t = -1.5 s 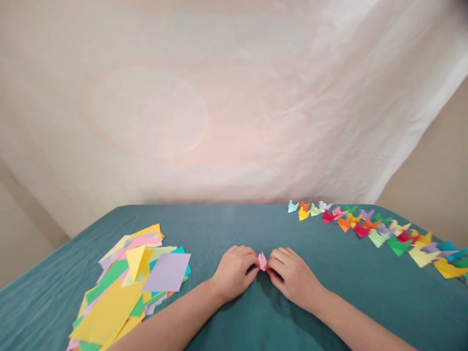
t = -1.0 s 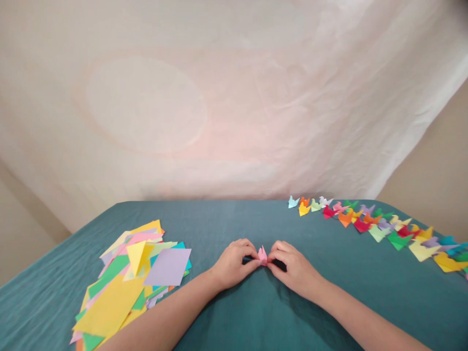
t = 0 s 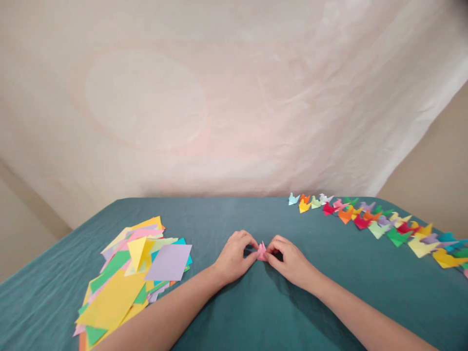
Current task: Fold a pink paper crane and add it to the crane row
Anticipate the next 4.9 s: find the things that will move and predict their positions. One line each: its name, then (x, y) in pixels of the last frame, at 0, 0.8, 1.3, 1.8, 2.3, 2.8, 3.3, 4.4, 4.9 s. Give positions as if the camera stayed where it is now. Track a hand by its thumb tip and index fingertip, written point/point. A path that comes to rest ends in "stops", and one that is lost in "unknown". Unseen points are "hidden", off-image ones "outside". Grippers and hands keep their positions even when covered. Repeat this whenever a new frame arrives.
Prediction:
left hand: (259, 253)/(260, 251) (256, 269)/(268, 255) (263, 276)/(268, 256) (263, 277)/(268, 257) (263, 276)/(268, 255) (263, 274)/(268, 255) (268, 284)/(269, 253) (262, 278)/(261, 261) (263, 277)/(265, 260)
right hand: (267, 253)/(269, 260) (267, 254)/(268, 259) (267, 255)/(269, 259) (267, 255)/(268, 259) (274, 261)/(264, 262) (274, 266)/(263, 262) (274, 267)/(266, 264) (274, 265)/(266, 265) (267, 266)/(265, 266)

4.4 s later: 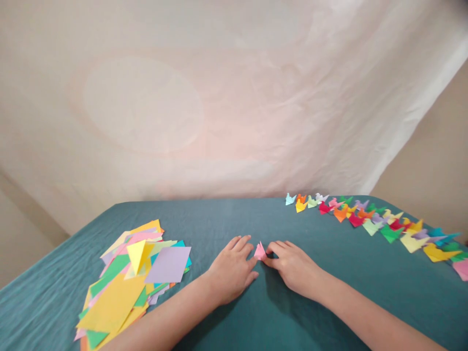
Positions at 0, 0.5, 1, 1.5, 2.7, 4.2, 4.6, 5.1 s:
pink paper crane: (260, 253) (261, 252) (262, 256) stops
left hand: (260, 276)/(259, 260) (261, 275)/(263, 258) (260, 279)/(260, 268) (262, 268)/(258, 265) (264, 260)/(265, 261) (270, 257)/(269, 268) (271, 257)/(269, 268) (270, 255)/(269, 263)
right hand: (272, 263)/(264, 263) (265, 264)/(263, 265) (273, 264)/(269, 269) (282, 257)/(268, 257) (270, 261)/(268, 261) (270, 255)/(268, 259) stops

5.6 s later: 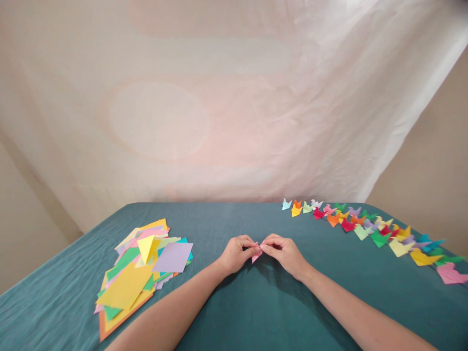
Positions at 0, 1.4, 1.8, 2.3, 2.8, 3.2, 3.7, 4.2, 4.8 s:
pink paper crane: (256, 253) (256, 247) (256, 247) (256, 246) (256, 246) (253, 244) (254, 244) stops
left hand: (261, 248)/(260, 257) (258, 243)/(255, 250) (258, 243)/(256, 249) (257, 242)/(255, 249) (259, 244)/(256, 252) (257, 243)/(253, 251) (258, 243)/(255, 252) (257, 240)/(258, 249) (258, 242)/(258, 242)

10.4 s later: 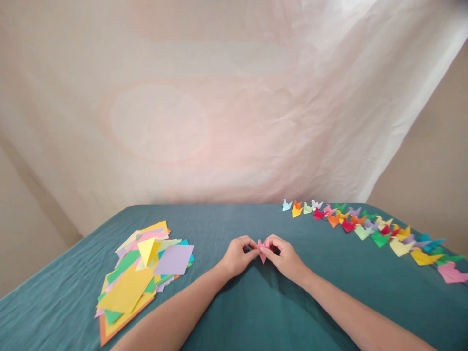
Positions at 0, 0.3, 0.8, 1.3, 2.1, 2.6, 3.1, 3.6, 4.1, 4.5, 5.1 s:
left hand: (260, 251)/(260, 253) (261, 249)/(262, 250) (260, 249)/(260, 252) (259, 246)/(259, 248) (259, 245)/(257, 248) (259, 246)/(256, 249) (259, 246)/(257, 249) (258, 245)/(257, 249) (259, 246)/(259, 243) (259, 247)/(263, 244) (258, 246)/(259, 246)
right hand: (263, 247)/(268, 255) (266, 244)/(270, 254) (264, 246)/(269, 255) (263, 248)/(261, 250) (263, 248)/(264, 256) (263, 250)/(261, 254) stops

